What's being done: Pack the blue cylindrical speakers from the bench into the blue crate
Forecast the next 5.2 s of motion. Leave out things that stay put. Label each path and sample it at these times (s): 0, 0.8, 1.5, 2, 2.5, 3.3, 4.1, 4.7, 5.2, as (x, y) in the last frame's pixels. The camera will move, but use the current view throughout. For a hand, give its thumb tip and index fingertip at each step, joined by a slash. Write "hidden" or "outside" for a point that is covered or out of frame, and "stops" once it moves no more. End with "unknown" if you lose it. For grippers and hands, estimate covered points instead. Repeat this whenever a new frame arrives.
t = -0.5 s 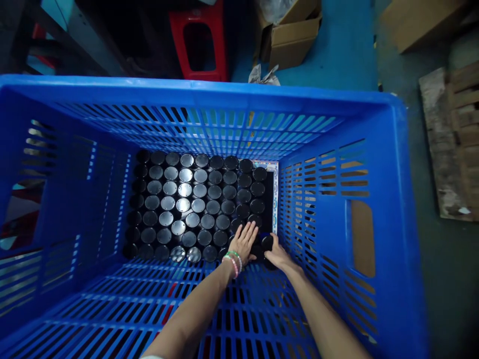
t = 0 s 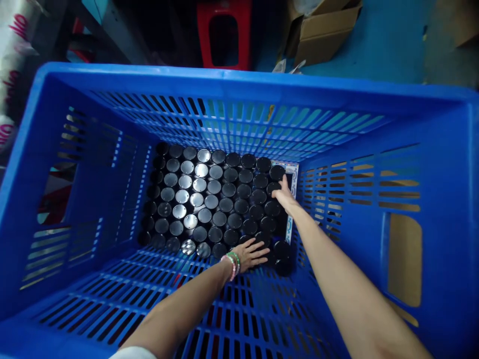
left hand: (254, 266)/(267, 259) (219, 265)/(226, 255) (242, 260)/(253, 246) (255, 277)/(268, 258) (262, 274)/(269, 265) (214, 261)/(224, 247) (196, 227)/(205, 207) (183, 219)/(187, 205) (186, 244)/(197, 230)
right hand: (273, 193)/(286, 174) (274, 251)/(291, 242) (269, 250)/(288, 237) (280, 244)/(287, 230) (283, 238)/(287, 229) (267, 248)/(274, 233) (239, 234)/(234, 218) (234, 252)/(224, 239) (241, 263)/(222, 242)

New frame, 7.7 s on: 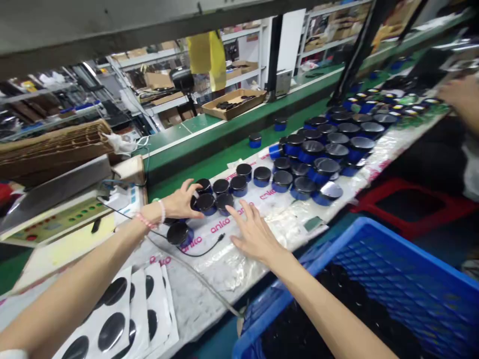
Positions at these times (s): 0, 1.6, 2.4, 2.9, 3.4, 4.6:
blue speaker with black top: (206, 203) hidden outside hidden hidden hidden
blue speaker with black top: (225, 203) outside outside outside outside hidden
right hand: (237, 234)/(232, 205) outside outside outside outside (233, 199)/(225, 179)

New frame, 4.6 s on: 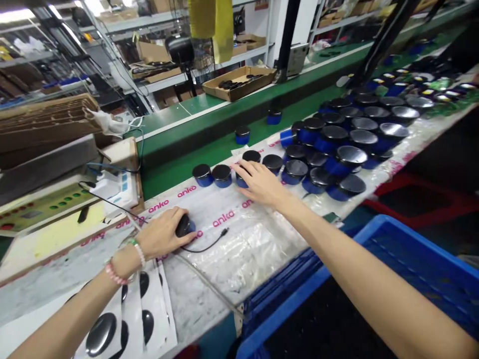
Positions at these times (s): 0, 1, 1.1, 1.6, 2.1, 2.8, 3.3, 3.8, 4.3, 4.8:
blue speaker with black top: (243, 177) outside hidden hidden outside hidden hidden hidden hidden hidden
blue speaker with black top: (184, 225) (233, 178) hidden hidden hidden outside outside outside outside outside
blue speaker with black top: (222, 176) (259, 173) hidden hidden hidden outside outside outside outside hidden
blue speaker with black top: (202, 175) (261, 156) hidden hidden hidden hidden outside outside outside outside
left hand: (194, 231)/(186, 216) (258, 187)/(253, 166) unknown
right hand: (239, 191)/(232, 168) (388, 330)/(405, 277) outside/(447, 330) outside outside outside outside outside outside outside

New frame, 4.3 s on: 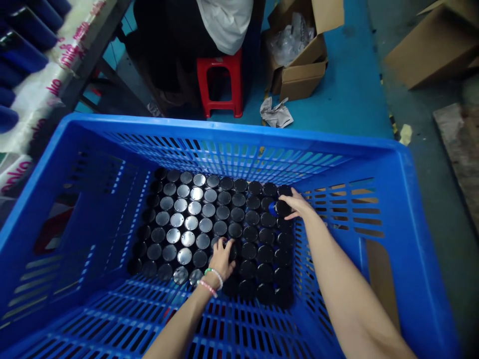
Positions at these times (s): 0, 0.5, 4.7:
blue speaker with black top: (220, 246) (146, 275) hidden
blue speaker with black top: (231, 251) (191, 252) hidden
left hand: (231, 264)/(234, 240) (143, 296)/(148, 257) outside
right hand: (280, 197)/(293, 187) (187, 233)/(192, 235) outside

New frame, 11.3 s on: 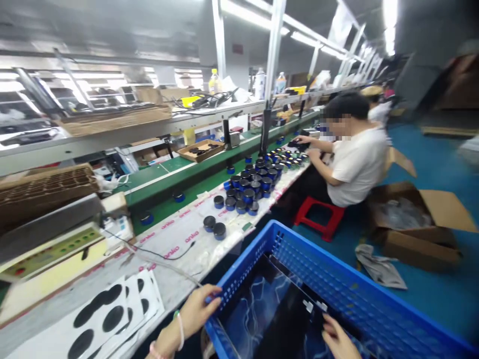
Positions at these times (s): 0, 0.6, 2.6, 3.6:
dark glossy divider sheet: (278, 314) (252, 247) stops
blue speaker with black top: (147, 218) (146, 211) hidden (188, 218)
blue speaker with black top: (219, 230) (207, 219) hidden hidden
blue speaker with black top: (219, 201) (219, 201) (219, 201) (243, 203)
left hand: (220, 302)/(222, 294) (153, 219)/(149, 212) (257, 282)/(260, 282) (188, 237)/(191, 228)
right hand: (326, 334)/(324, 320) (207, 225)/(207, 215) (261, 299)/(265, 299) (243, 198)/(252, 190)

